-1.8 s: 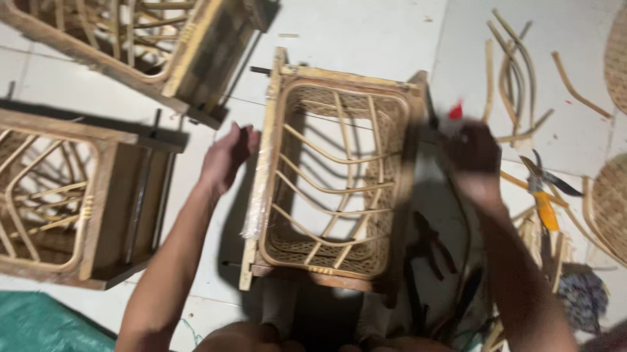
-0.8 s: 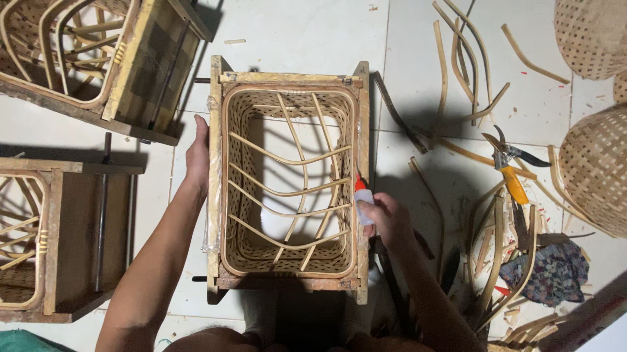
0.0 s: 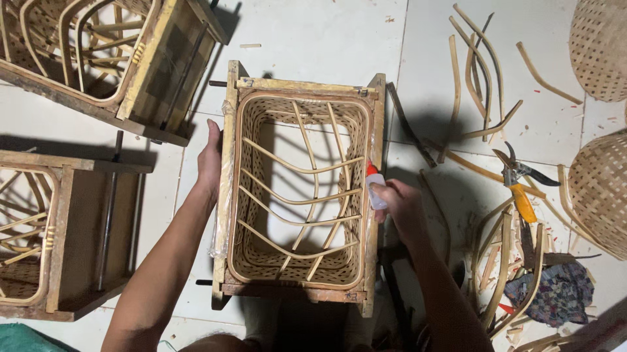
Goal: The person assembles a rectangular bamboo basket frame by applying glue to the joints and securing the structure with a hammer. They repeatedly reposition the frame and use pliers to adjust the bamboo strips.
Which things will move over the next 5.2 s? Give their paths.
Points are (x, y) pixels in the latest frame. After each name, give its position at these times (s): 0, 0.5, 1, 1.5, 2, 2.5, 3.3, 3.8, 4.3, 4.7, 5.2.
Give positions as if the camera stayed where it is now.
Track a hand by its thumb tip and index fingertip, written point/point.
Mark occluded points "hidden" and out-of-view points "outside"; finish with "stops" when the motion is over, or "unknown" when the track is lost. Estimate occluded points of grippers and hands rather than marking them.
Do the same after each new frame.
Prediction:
wooden mold with bamboo basket: (301, 189) (299, 195) (321, 181) (311, 174) (307, 175) (322, 166) (300, 208) (310, 200) (302, 193) (303, 189) (315, 128)
glue bottle with red cap: (376, 189) (357, 142) (313, 164) (332, 310) (350, 321) (351, 308) (436, 214) (442, 202) stops
left hand: (209, 122)/(240, 133) (206, 126)/(239, 132) (209, 222)/(230, 217) (234, 276)/(226, 248) (229, 277)/(225, 251) (219, 276)/(220, 253) (202, 137)/(225, 144) (224, 96)/(252, 116) (225, 88)/(255, 110) (218, 86)/(255, 104) outside/(144, 35)
right hand: (378, 189)/(374, 197) (361, 158)/(364, 146) (334, 177)/(333, 151) (349, 310)/(349, 287) (365, 317)/(363, 295) (361, 306)/(359, 284) (420, 208)/(427, 204) (425, 221)/(428, 217) (387, 103)/(366, 105) (391, 104)/(368, 104) (519, 106)/(461, 95)

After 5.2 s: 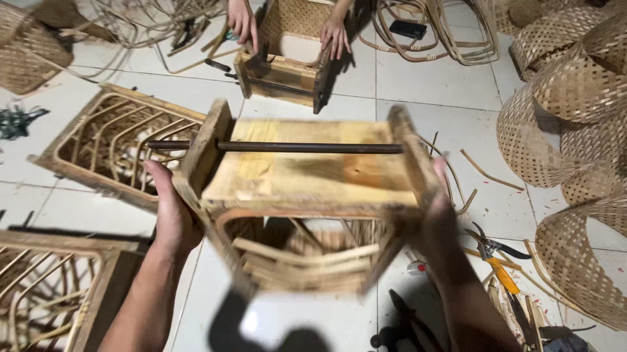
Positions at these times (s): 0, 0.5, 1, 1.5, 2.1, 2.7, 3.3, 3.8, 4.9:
wooden mold with bamboo basket: (309, 196) (309, 234) (310, 242) (306, 237) (312, 241) (305, 240) stops
left hand: (146, 167)/(214, 147) (241, 322)/(237, 300) (248, 340)/(246, 331) (215, 307)/(210, 290) (267, 237)/(250, 229) (270, 228)/(245, 217) (278, 224)/(248, 208) (328, 344)/(327, 312) (333, 342)/(336, 308)
right hand: (424, 175)/(394, 172) (383, 324)/(387, 323) (353, 348)/(362, 337) (381, 290)/(383, 279) (389, 316)/(390, 303) (462, 351)/(471, 348) outside outside/(379, 327) outside/(384, 324)

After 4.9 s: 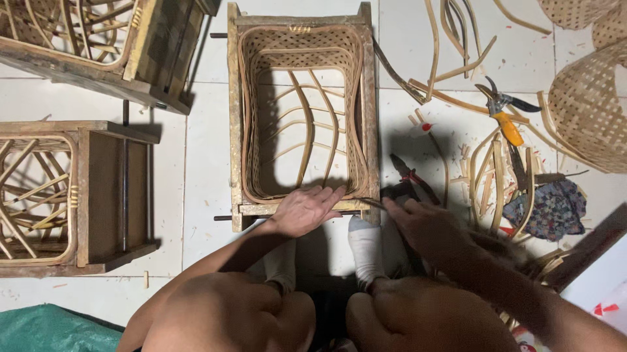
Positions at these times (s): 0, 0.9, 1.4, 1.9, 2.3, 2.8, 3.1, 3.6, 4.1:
long-handled knife: (441, 229) (316, 225) (307, 234) (304, 230) (266, 98) (196, 103) (197, 86) (297, 241) (305, 251)
left hand: (338, 219)/(340, 188) (250, 194)/(241, 172) (255, 195)/(235, 171) (256, 195)/(235, 171) (259, 191)/(230, 175) (255, 191)/(230, 174) (254, 193)/(233, 176) (251, 186)/(238, 168) (271, 194)/(235, 164)
right hand: (405, 226)/(392, 200) (287, 230)/(284, 211) (278, 232)/(282, 219) (292, 236)/(281, 214) (256, 141)/(261, 134) (227, 145)/(235, 143) (224, 120)/(231, 114) (290, 250)/(288, 220) (280, 242)/(281, 220)

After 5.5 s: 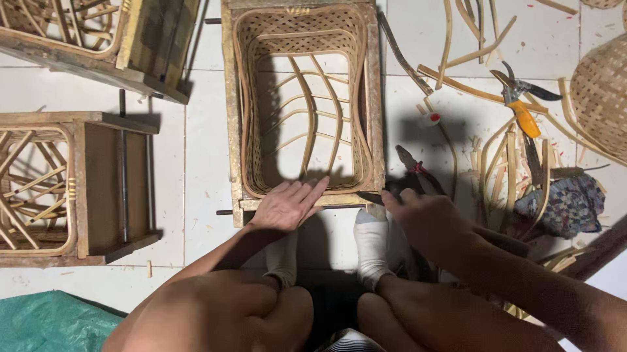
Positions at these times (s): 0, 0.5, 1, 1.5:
long-handled knife: (443, 223) (432, 215) (421, 221) (419, 213)
right hand: (405, 218)/(388, 193) (410, 224)/(386, 189) (376, 223)/(355, 191) (372, 208)/(357, 186)

